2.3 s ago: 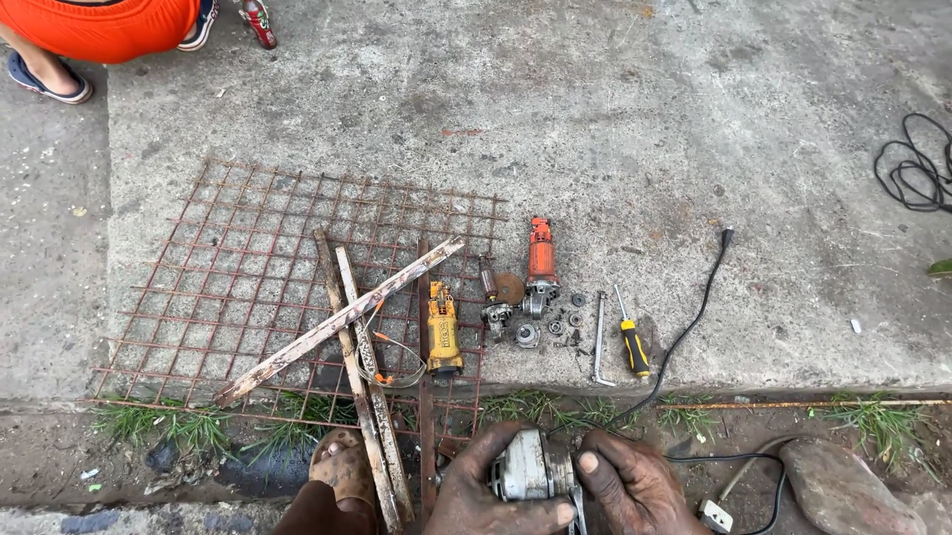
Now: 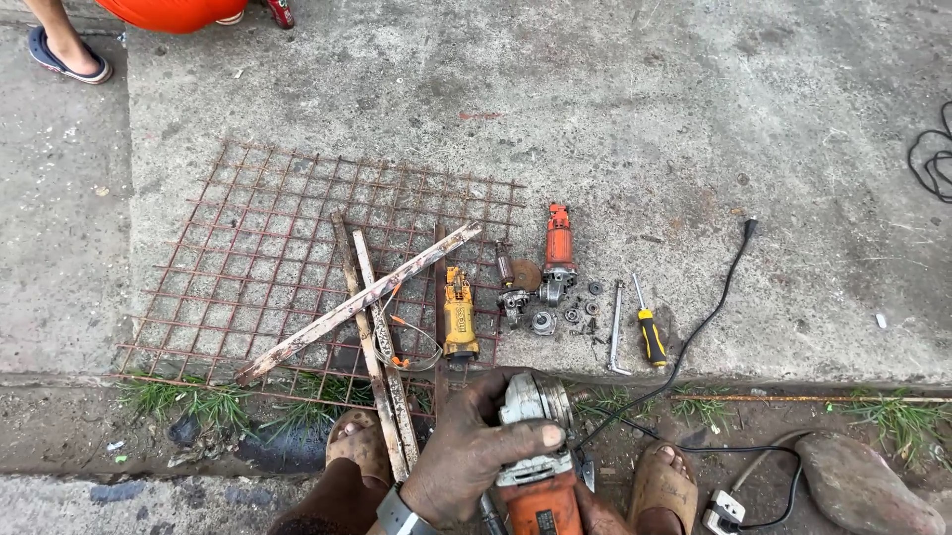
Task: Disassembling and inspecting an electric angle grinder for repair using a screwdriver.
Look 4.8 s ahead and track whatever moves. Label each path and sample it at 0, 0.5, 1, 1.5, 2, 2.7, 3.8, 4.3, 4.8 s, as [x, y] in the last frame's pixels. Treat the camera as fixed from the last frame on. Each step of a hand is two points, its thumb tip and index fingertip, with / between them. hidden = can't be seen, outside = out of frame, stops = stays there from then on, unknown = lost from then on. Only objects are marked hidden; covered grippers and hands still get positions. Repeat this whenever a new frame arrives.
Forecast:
orange angle grinder with silver head and black rear: [538, 483] [533, 515] [531, 489] [545, 490] [556, 495] [556, 486] [542, 521] [539, 528] outside
left hand: [550, 438]/[537, 385] [556, 469]/[545, 440] [562, 501]/[548, 437] [573, 512]/[555, 444] [592, 521]/[561, 445] [600, 518]/[560, 436] [577, 462]/[553, 403] [570, 449]/[557, 425] [613, 463]/[577, 431]

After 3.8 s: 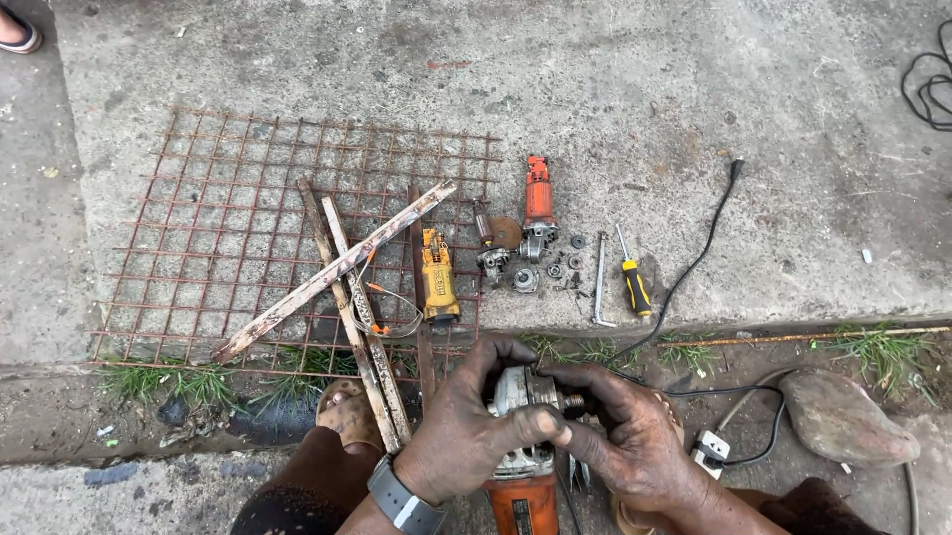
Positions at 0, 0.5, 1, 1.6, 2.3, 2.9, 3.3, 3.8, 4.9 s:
orange angle grinder with silver head and black rear: [522, 479] [519, 486] [557, 503] [518, 445] [527, 435] [524, 434] [523, 442] [527, 450] [519, 458]
left hand: [552, 420]/[531, 362] [548, 407]/[536, 384] [591, 418]/[559, 388] [515, 344]/[518, 345] [529, 381]/[493, 336] [533, 382]/[521, 336] [556, 415]/[535, 351] [569, 431]/[546, 361] [515, 422]/[510, 345]
right hand: [552, 433]/[544, 378] [565, 439]/[557, 380] [617, 328]/[571, 296] [548, 492]/[515, 426] [528, 484]/[521, 413] [532, 445]/[527, 376] [581, 403]/[568, 372] [579, 404]/[582, 397] [604, 373]/[598, 377]

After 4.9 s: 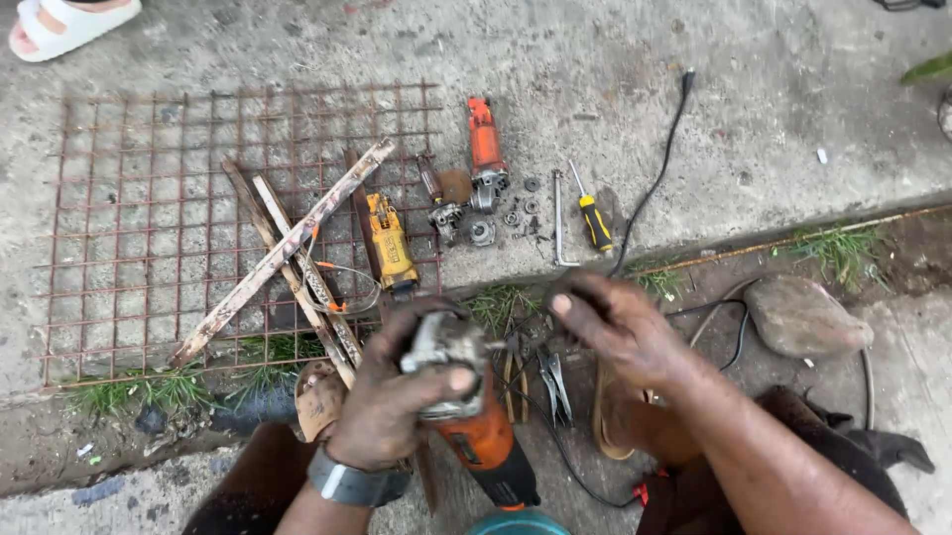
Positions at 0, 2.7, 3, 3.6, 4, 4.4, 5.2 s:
orange angle grinder with silver head and black rear: [473, 424] hidden [380, 402] [395, 408] [367, 357] [367, 367] [417, 381]
yellow-handled pliers: [515, 374] [552, 414] [614, 385] [555, 287] [499, 353] [480, 376] [507, 395]
right hand: [558, 321]/[554, 325] [573, 427]/[574, 434] [691, 437]/[663, 423] [576, 395]/[560, 343] [532, 446]/[515, 397] [516, 461]/[491, 401] [541, 480]/[516, 457]

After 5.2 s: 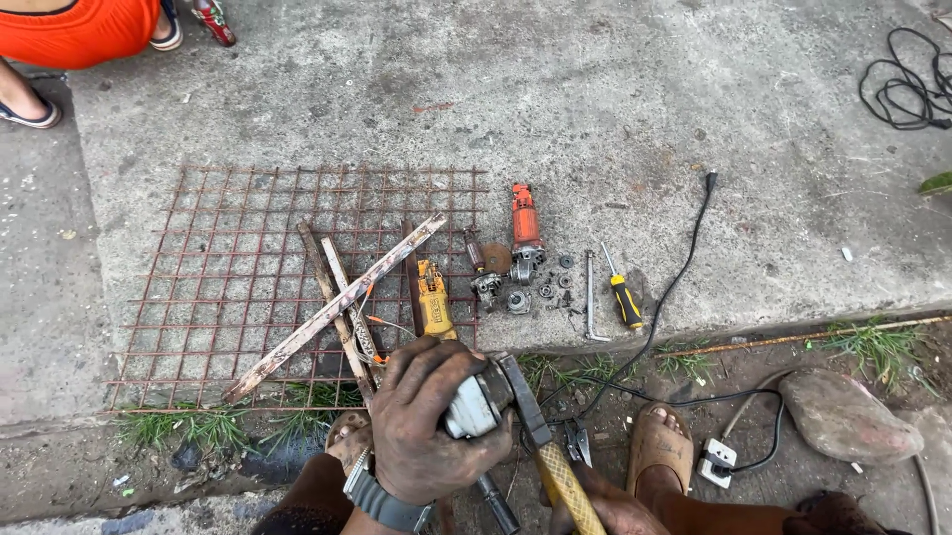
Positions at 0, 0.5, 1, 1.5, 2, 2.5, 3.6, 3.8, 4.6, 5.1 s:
orange angle grinder with silver head and black rear: [479, 413] [484, 415] [498, 472] [499, 481] [459, 403] [479, 447] [449, 443] [478, 469] [526, 470] [543, 491]
yellow-handled pliers: [544, 446] [541, 443] [550, 404] [549, 400] [535, 426] [538, 423] outside outside hidden hidden
left hand: [503, 413]/[478, 360] [490, 422]/[469, 356] [475, 408]/[475, 354] [474, 403]/[471, 370] [494, 405]/[462, 348] [481, 424]/[463, 367] [378, 419]/[406, 357] [415, 427]/[448, 360] [465, 389]/[512, 383] [495, 409]/[548, 411]
right hand: [574, 534]/[550, 510] [571, 517]/[544, 468] [572, 450]/[563, 427] [564, 425]/[570, 426] [573, 517]/[572, 513] [558, 478]/[550, 467] outside/[573, 527] [553, 463]/[546, 442] outside/[534, 459] [579, 454]/[561, 373]

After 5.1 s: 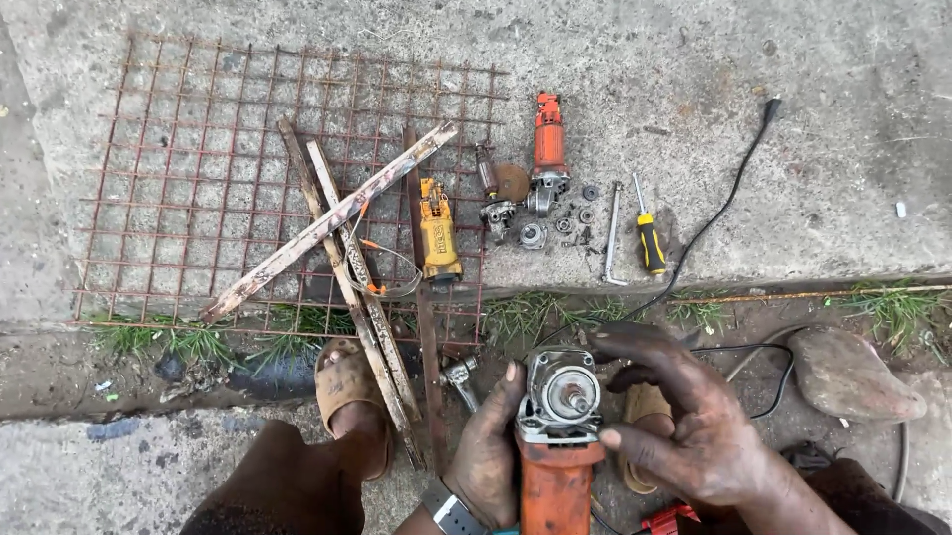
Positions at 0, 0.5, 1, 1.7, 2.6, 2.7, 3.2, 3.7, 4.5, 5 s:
left hand: [512, 371]/[570, 376] [520, 370]/[575, 372] [520, 372]/[575, 379] [518, 371]/[565, 375] [523, 385]/[575, 386] [524, 386]/[572, 387] [523, 402]/[577, 391] [516, 407]/[565, 386] [525, 395]/[577, 390] [518, 385]/[567, 386]
right hand: [608, 440]/[600, 349] [592, 441]/[579, 366] [590, 450]/[583, 348] [576, 440]/[591, 363] [591, 423]/[554, 373] [591, 423]/[555, 374] [610, 462]/[584, 367] [599, 467]/[579, 372] [600, 448]/[575, 372] [599, 444]/[571, 362]

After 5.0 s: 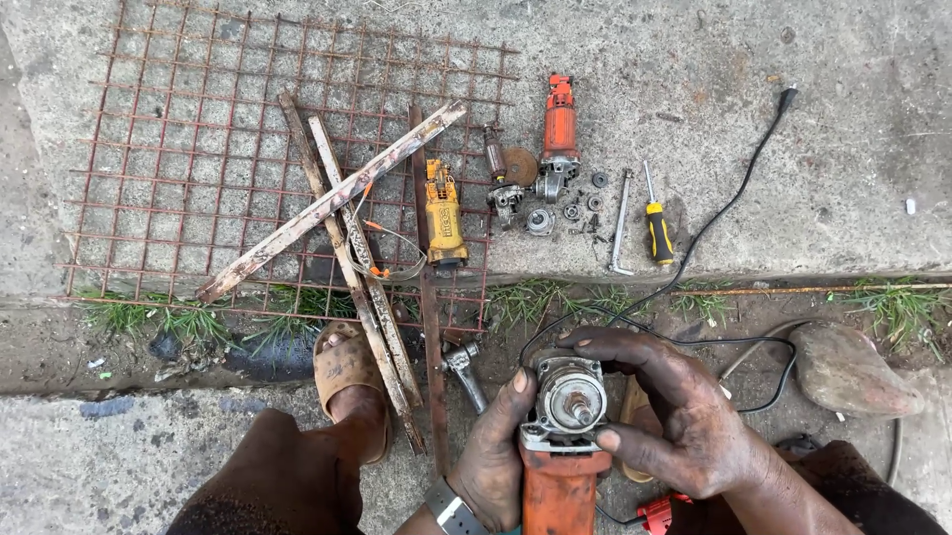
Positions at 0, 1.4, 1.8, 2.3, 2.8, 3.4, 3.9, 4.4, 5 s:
left hand: [523, 378]/[572, 378] [520, 388]/[575, 388] [523, 392]/[577, 391] [529, 398]/[583, 385] [525, 397]/[584, 383] [521, 401]/[571, 387] [522, 398]/[574, 387] [523, 388]/[575, 378] [506, 365]/[559, 368]
right hand: [610, 442]/[583, 357] [605, 436]/[582, 367] [611, 437]/[584, 370] [615, 443]/[585, 378] [617, 444]/[586, 378] [621, 446]/[590, 374] [614, 438]/[592, 375] [623, 430]/[594, 360] [624, 403]/[595, 345]

